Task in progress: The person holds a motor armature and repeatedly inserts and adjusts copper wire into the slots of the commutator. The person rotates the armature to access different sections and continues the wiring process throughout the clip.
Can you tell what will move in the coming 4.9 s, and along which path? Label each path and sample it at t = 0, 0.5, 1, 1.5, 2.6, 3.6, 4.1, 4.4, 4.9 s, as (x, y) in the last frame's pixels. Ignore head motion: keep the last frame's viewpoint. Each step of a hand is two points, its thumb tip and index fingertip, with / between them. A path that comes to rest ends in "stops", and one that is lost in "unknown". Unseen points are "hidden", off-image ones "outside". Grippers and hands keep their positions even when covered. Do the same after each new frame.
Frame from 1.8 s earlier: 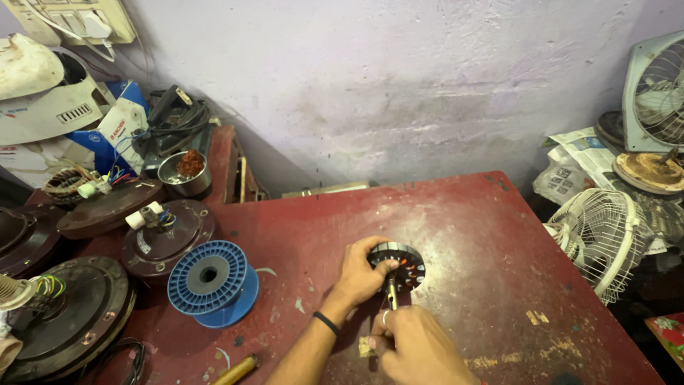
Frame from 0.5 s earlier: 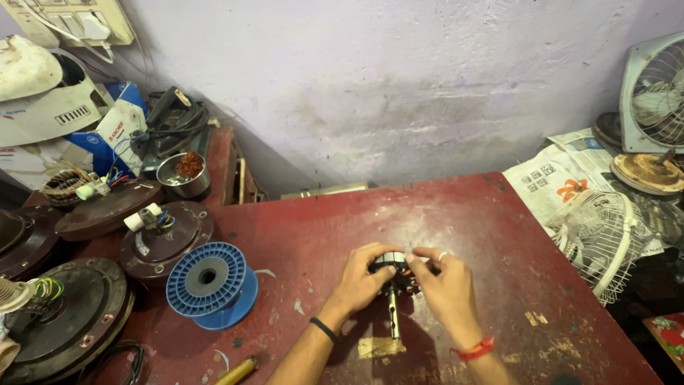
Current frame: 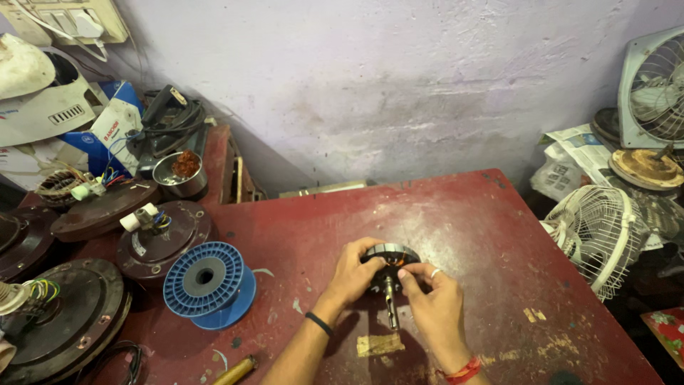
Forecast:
left hand: (382, 261)/(387, 251) (381, 260)/(386, 253) (376, 251)/(379, 246) (380, 245)/(382, 232) (384, 258)/(385, 247) (382, 253)/(384, 244) (388, 256)/(387, 246) stops
right hand: (403, 273)/(403, 270) (400, 279)/(398, 278) (399, 298)/(399, 300) (375, 316)/(376, 312) (397, 255)/(397, 245) (393, 272)/(394, 256) (365, 307)/(367, 308) (352, 321)/(359, 312) (397, 272)/(400, 267)

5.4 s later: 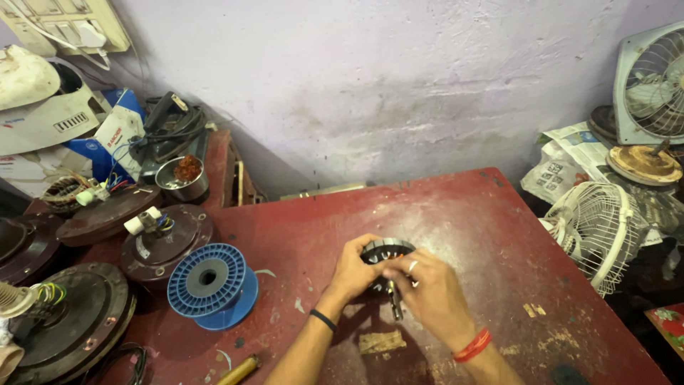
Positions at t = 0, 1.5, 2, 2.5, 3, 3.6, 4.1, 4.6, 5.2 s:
black slotted motor armature with steel shaft: (387, 260) (392, 266) (390, 265) (391, 269) (388, 266) (391, 266) (388, 262) (387, 258) (371, 237)
thin copper wire strand: hidden hidden hidden hidden hidden hidden (379, 292) (382, 284) (378, 263)
left hand: (392, 262)/(388, 247) (383, 259)/(387, 248) (380, 259)/(387, 243) (381, 264)/(388, 250) (374, 256)/(380, 251) (390, 256)/(387, 246) (387, 255)/(385, 248) (379, 249)/(376, 241) (358, 225)/(359, 229)
right hand: (387, 272)/(388, 265) (422, 261)/(425, 256) (421, 264)/(416, 266) (409, 266)/(408, 272) (400, 283)/(400, 289) (383, 327)/(383, 320) (392, 259)/(396, 246) (390, 257)/(392, 248) (374, 232)/(378, 224)

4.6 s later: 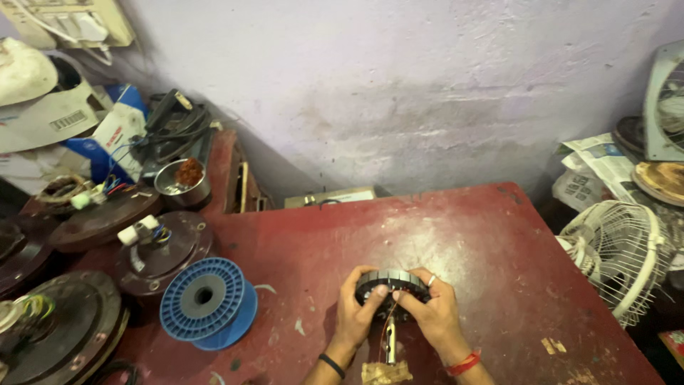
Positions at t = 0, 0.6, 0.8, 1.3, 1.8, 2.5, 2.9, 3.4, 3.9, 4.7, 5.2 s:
black slotted motor armature with steel shaft: (392, 294) (375, 266) (375, 256) (369, 238) (366, 233) (358, 210) (358, 224) (366, 239) stops
thin copper wire strand: (387, 323) (383, 298) (382, 291) (379, 273) (376, 256) (362, 241) (360, 246) (371, 240) (382, 235) (384, 243) (376, 248)
left hand: (385, 286)/(381, 275) (362, 253)/(363, 256) (361, 247)/(364, 253) (348, 224)/(355, 228) (351, 222)/(355, 232) (355, 203)/(350, 189) (357, 218)/(356, 206) (359, 233)/(360, 220) (360, 229)/(354, 214) (363, 224)/(364, 214) (360, 226)/(362, 216)
right hand: (396, 292)/(398, 282) (378, 261)/(382, 251) (378, 249)/(382, 243) (379, 231)/(377, 210) (369, 232)/(374, 213) (362, 224)/(358, 213) (361, 234)/(355, 227) (352, 279)/(346, 278) (368, 204)/(368, 201) (371, 211)/(369, 208) (370, 226)/(371, 213)

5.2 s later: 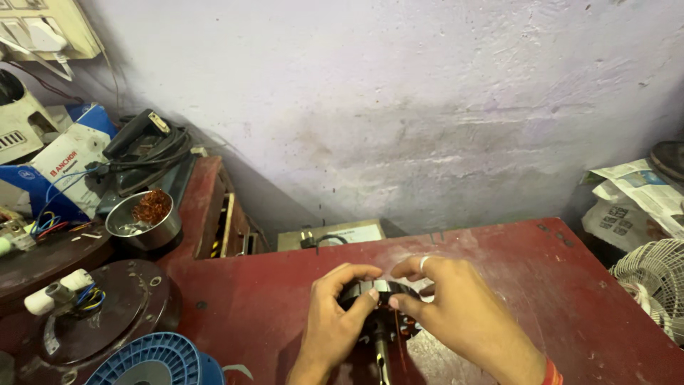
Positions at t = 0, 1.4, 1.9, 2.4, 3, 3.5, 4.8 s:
black slotted motor armature with steel shaft: (379, 310) (372, 319) (376, 322) (375, 319) (378, 327) (378, 319) (376, 309)
thin copper wire strand: (400, 336) hidden hidden (385, 317) (393, 336) (377, 328) hidden
left hand: (374, 294)/(377, 278) (350, 289)/(367, 289) (360, 288)/(371, 291) (366, 281)/(369, 297) (374, 287)/(368, 309) (359, 269)/(363, 269) (380, 305)/(377, 286)
right hand: (390, 296)/(391, 272) (386, 324)/(376, 308) (399, 327)/(398, 313) (406, 320)/(395, 309) (416, 364)/(410, 365) outside (387, 304)/(385, 289)

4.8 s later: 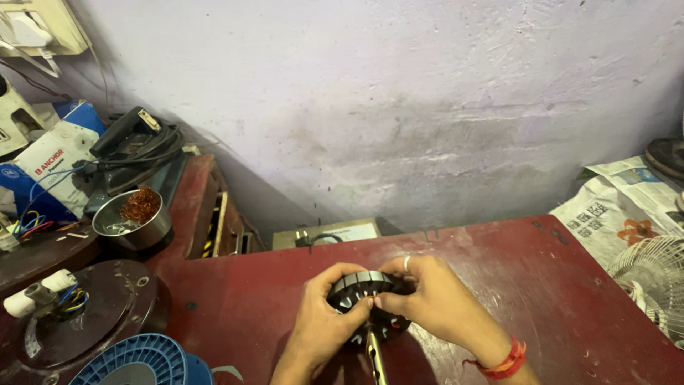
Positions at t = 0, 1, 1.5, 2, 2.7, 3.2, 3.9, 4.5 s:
black slotted motor armature with steel shaft: (367, 306) (361, 304) (372, 309) (359, 305) (374, 317) (377, 316) (367, 313) (365, 309)
thin copper wire strand: hidden hidden hidden hidden (397, 326) (406, 321) (383, 318) (378, 319)
left hand: (371, 302)/(368, 282) (371, 294)/(364, 276) (379, 296)/(370, 279) (376, 318)/(377, 291) (385, 310)/(381, 288) (376, 305)/(384, 283) (359, 298)/(367, 294) (359, 278)/(364, 288)
right hand: (378, 300)/(376, 286) (369, 318)/(370, 316) outside (371, 326)/(365, 319) (376, 281)/(374, 270) (388, 274)/(384, 266) (388, 325)/(401, 326) (403, 353)/(403, 352)

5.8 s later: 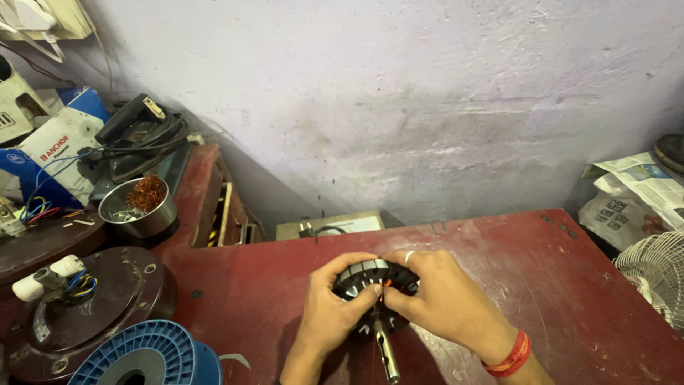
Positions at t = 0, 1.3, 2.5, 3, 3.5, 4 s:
thin copper wire strand: hidden hidden hidden (403, 297) (414, 312) (411, 334)
left hand: (378, 287)/(376, 263) (368, 285)/(371, 264) (378, 291)/(381, 273) (377, 289)/(376, 266) (376, 290)/(388, 272) (380, 294)/(380, 283)
right hand: (389, 291)/(379, 257) (380, 305)/(378, 296) (375, 306)/(372, 298) (393, 264)/(390, 256) (402, 263)/(397, 256) (403, 270)/(393, 263)

